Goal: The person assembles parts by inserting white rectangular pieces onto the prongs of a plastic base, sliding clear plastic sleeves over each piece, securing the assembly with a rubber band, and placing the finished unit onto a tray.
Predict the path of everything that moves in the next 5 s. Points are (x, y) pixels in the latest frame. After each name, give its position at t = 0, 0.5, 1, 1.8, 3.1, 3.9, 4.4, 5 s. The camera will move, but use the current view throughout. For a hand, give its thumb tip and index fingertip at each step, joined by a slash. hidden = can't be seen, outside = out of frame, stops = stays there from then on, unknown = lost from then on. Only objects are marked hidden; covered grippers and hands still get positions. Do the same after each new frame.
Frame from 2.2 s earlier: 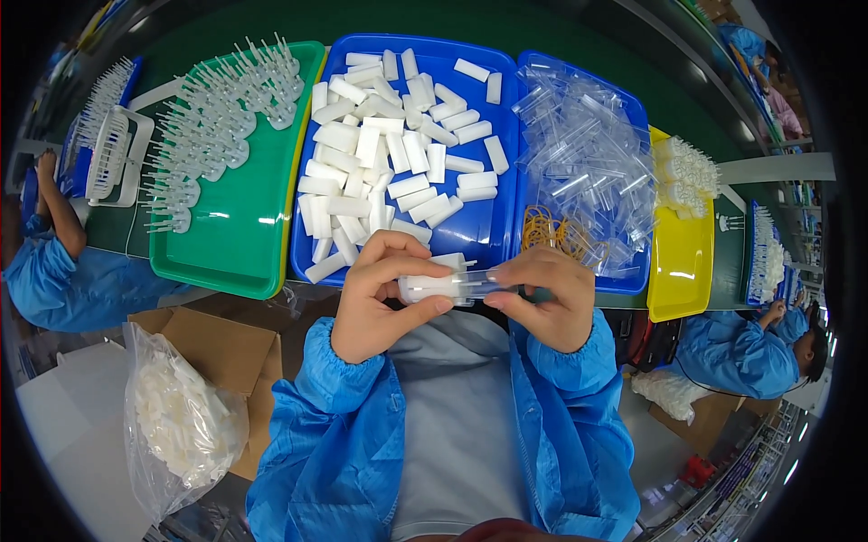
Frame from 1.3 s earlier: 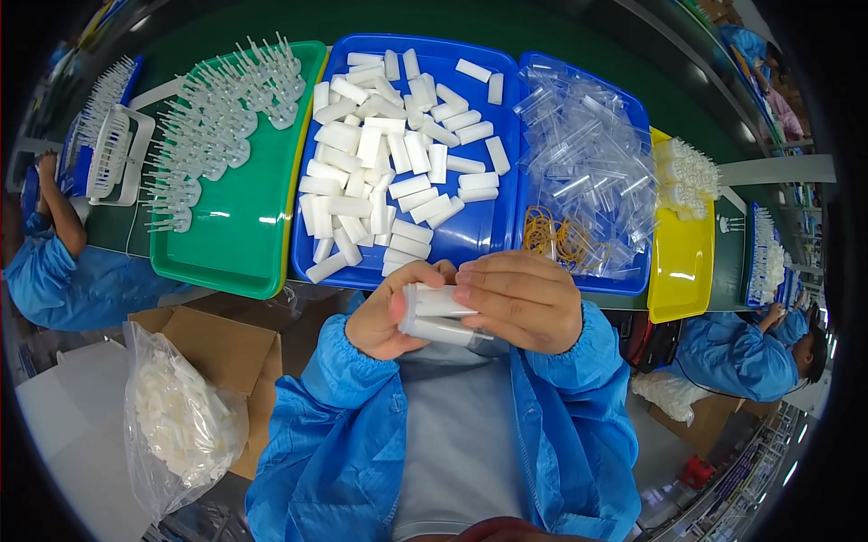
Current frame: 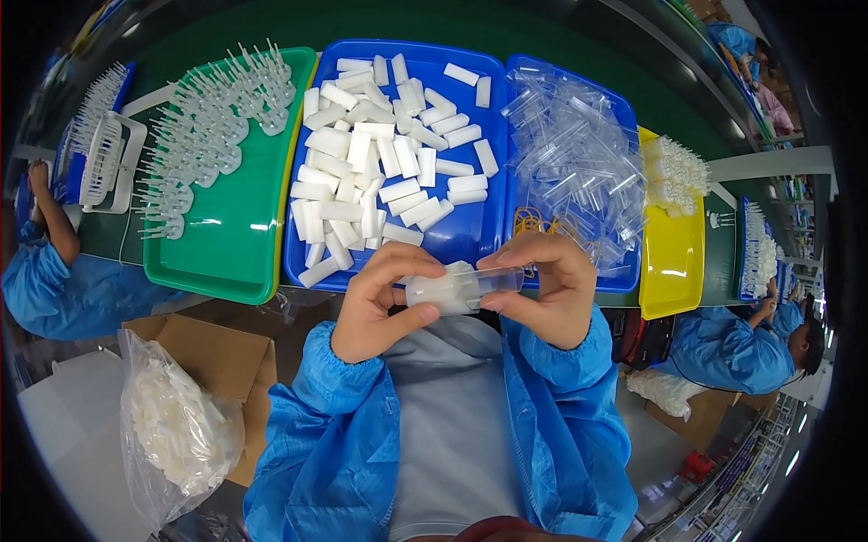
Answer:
pronged plastic base with white pieces: (442, 289) (445, 291) (445, 292) (438, 294) (439, 304) (450, 331) (438, 337) (442, 354)
clear plastic sleeve: (488, 282) (472, 291) (488, 289) (479, 293) (470, 297) (456, 315) (445, 321) hidden
left hand: (439, 314)/(440, 272) (448, 315)/(445, 280) (449, 317)/(444, 284) (446, 309)/(443, 288) (384, 291)/(418, 271) (407, 312)/(441, 280) (395, 319)/(422, 294) (402, 372)/(417, 340)
right hand: (482, 305)/(499, 260) (465, 314)/(475, 274) (501, 310)/(498, 270) (486, 311)/(492, 281) (492, 310)/(480, 281) (497, 332)/(474, 311) (487, 345)/(462, 332) (491, 347)/(465, 331)

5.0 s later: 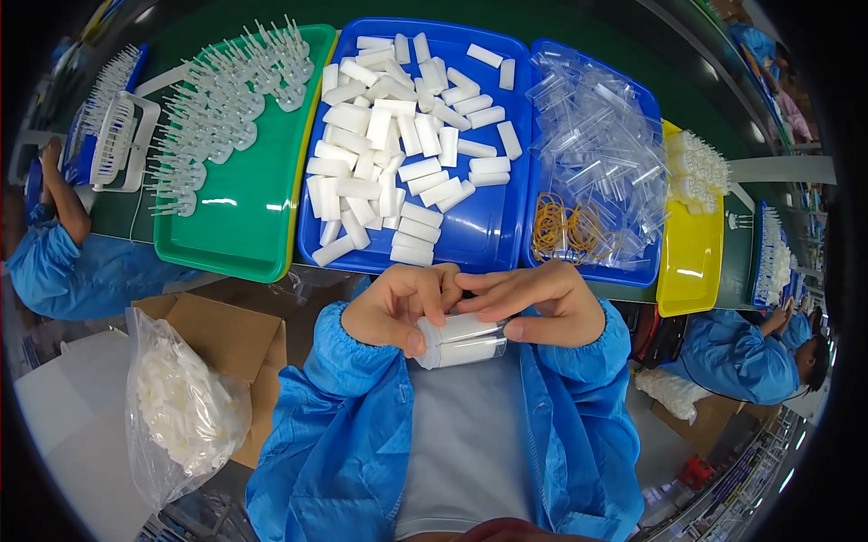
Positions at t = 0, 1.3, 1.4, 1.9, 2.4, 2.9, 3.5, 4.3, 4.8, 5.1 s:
pronged plastic base with white pieces: (458, 340) (460, 308) (460, 298) (456, 295) (464, 292) (472, 279) stops
clear plastic sleeve: hidden hidden hidden hidden hidden hidden (610, 222) (587, 270) (513, 290) (501, 291)
left hand: (415, 357)/(432, 324) (407, 305)/(443, 281) (411, 298)/(445, 275) (415, 291)/(458, 259) (436, 287)/(474, 261) (451, 310)/(472, 248) (451, 313)/(473, 267) (452, 314)/(475, 268) (463, 311)/(477, 268) (472, 310)/(477, 270)
right hand: (508, 334)/(483, 316) (503, 314)/(485, 290) (503, 314)/(484, 286) (498, 311)/(488, 294) (503, 319)/(490, 303) (609, 223)/(617, 204) (601, 224)/(610, 201) (591, 277)/(603, 238) (510, 311)/(520, 261) (490, 315)/(505, 269)

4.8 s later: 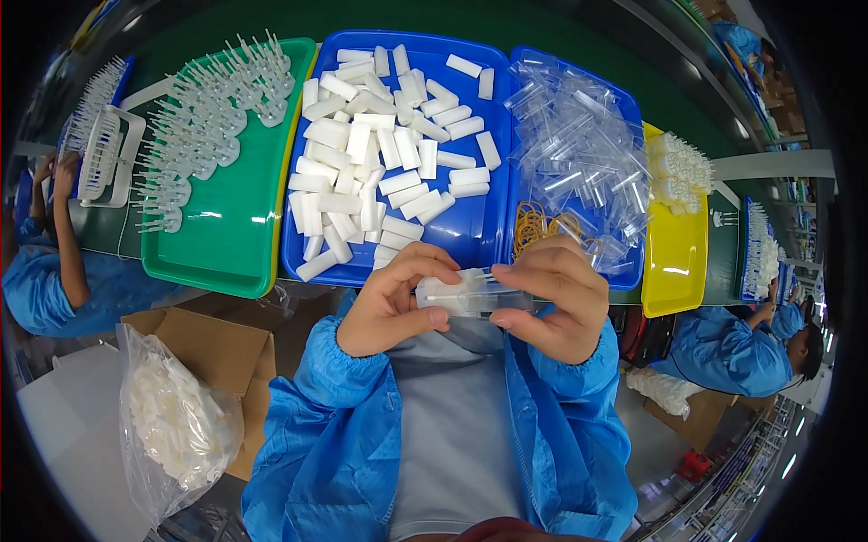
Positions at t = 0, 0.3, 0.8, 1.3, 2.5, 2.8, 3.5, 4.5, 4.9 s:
pronged plastic base with white pieces: (452, 294) (451, 294) (449, 292) (448, 292) (435, 299) (443, 312) (433, 290) (440, 294) (445, 293)
clear plastic sleeve: (494, 301) (481, 302) (499, 291) (491, 289) (486, 293) (451, 301) hidden hidden hidden
clear plastic sleeve: hidden hidden hidden hidden hidden hidden hidden (613, 237) (518, 282)
left hand: (446, 322)/(459, 279) (455, 320)/(459, 281) (454, 317)/(455, 285) (455, 318)/(456, 287) (398, 289)/(430, 255) (393, 289)/(440, 278) (410, 300)/(425, 249) (428, 308)/(434, 254) (439, 316)/(446, 269)
right hand: (491, 321)/(499, 272) (471, 325)/(484, 281) (508, 311)/(507, 278) (500, 310)/(503, 272) (508, 307)/(508, 276) (476, 319)/(471, 291) (577, 231)/(584, 205) (589, 234)/(607, 202) (523, 298)/(532, 258)

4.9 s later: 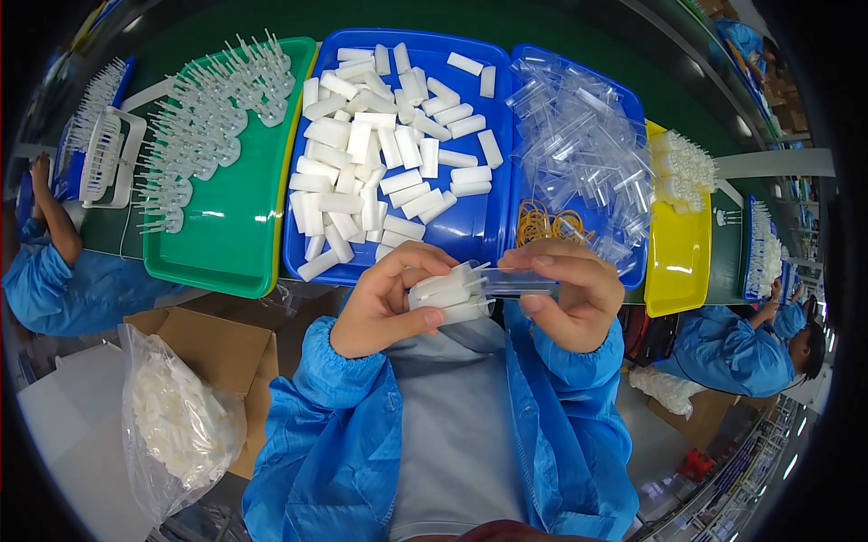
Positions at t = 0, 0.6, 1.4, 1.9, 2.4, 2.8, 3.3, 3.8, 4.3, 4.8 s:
pronged plastic base with white pieces: (446, 294) (454, 294) (447, 296) (444, 299) (440, 296) (443, 301) (443, 295) (443, 327) (446, 337) (329, 268)
clear plastic sleeve: (519, 283) (493, 297) (491, 297) (489, 299) (485, 298) (488, 305) (502, 297) (452, 313) (446, 316) hidden
left hand: (440, 317)/(448, 270) (453, 321)/(456, 282) (451, 314)/(450, 291) (452, 308)/(447, 301) (456, 312)/(454, 298) (454, 316)/(454, 303) (441, 318)/(444, 273) (377, 323)/(427, 296) (399, 314)/(447, 292) (328, 305)/(341, 197)
right hand: (524, 300)/(534, 260) (477, 321)/(485, 275) (496, 311)/(501, 268) (490, 316)/(500, 281) (489, 321)/(501, 294) (486, 327)/(501, 306) (504, 315)/(511, 285) (482, 325)/(486, 299) (472, 339)/(463, 314) (554, 207)/(558, 187)

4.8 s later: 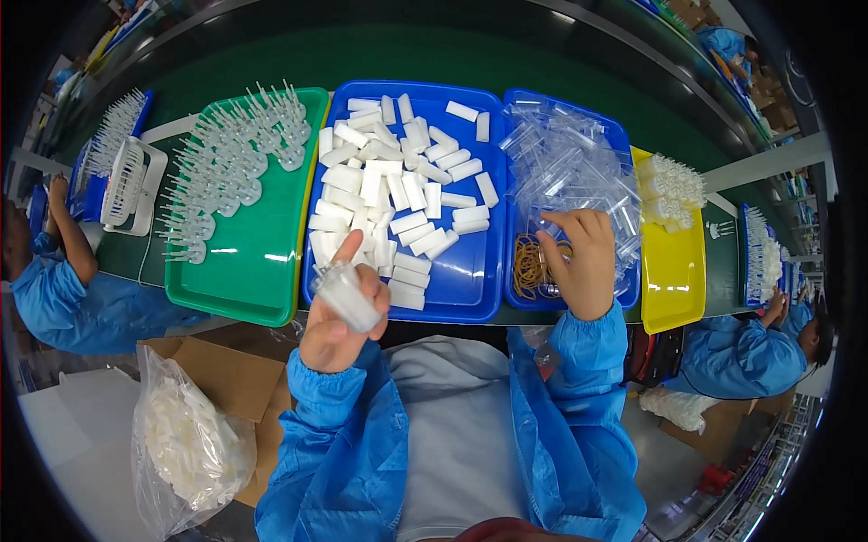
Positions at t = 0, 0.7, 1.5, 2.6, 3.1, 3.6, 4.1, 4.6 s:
pronged plastic base with white pieces: (347, 297) (407, 313) (426, 302) (426, 322) (438, 343) (455, 322) (453, 303) (417, 291)
yellow rubber band: hidden (535, 261) (496, 324) (464, 319) (485, 319) (447, 319) (441, 307) (409, 314)
left hand: (347, 328)/(357, 235) (450, 330)/(435, 301) (471, 325)/(453, 288) (467, 356)/(450, 271) (466, 345)/(450, 308) (459, 317)/(429, 238) (455, 316)/(411, 231) (453, 302)/(391, 212)
right hand: (547, 237)/(549, 219) (541, 258)/(548, 251) (533, 328)/(521, 336) (480, 338)/(488, 304) (560, 305)/(520, 264) (464, 352)/(439, 311) (448, 353)/(451, 333) (454, 347)/(456, 329)

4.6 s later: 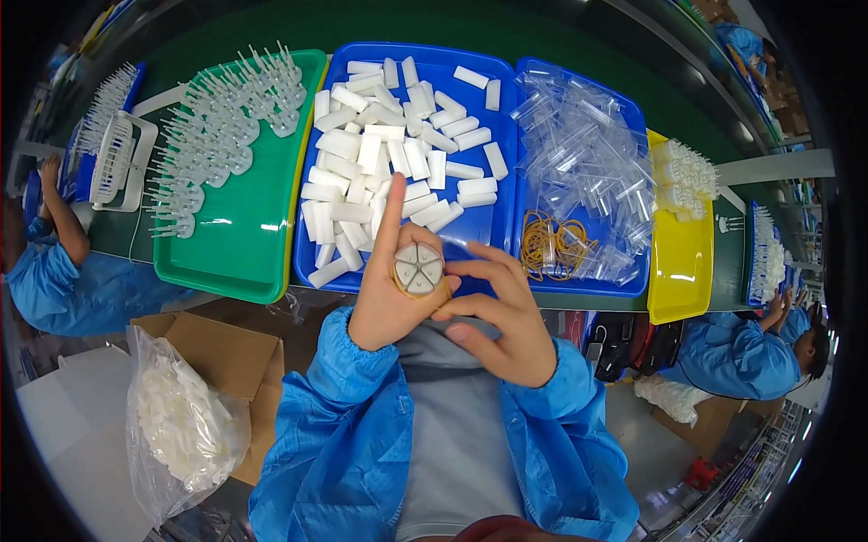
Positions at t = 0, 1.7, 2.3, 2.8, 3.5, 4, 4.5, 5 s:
pronged plastic base with white pieces: (418, 268) (464, 303) (470, 310) (555, 282) (601, 268) (676, 272) (694, 216) hidden
yellow rubber band: (408, 293) (440, 320) (445, 293) (545, 292) (598, 274) (674, 275) hidden hidden
left hand: (456, 281)/(393, 181) (472, 348)/(474, 272) (471, 351)/(464, 236) (458, 397)/(458, 331) outside outside/(293, 511) outside/(315, 512) (411, 519)/outside
right hand: (455, 330)/(458, 311) (462, 326)/(472, 317) (480, 357)/(508, 258) (560, 314)/(570, 228) (639, 259)/(615, 197) (699, 288)/(700, 233) (699, 226)/(713, 211) (686, 215)/(699, 208)

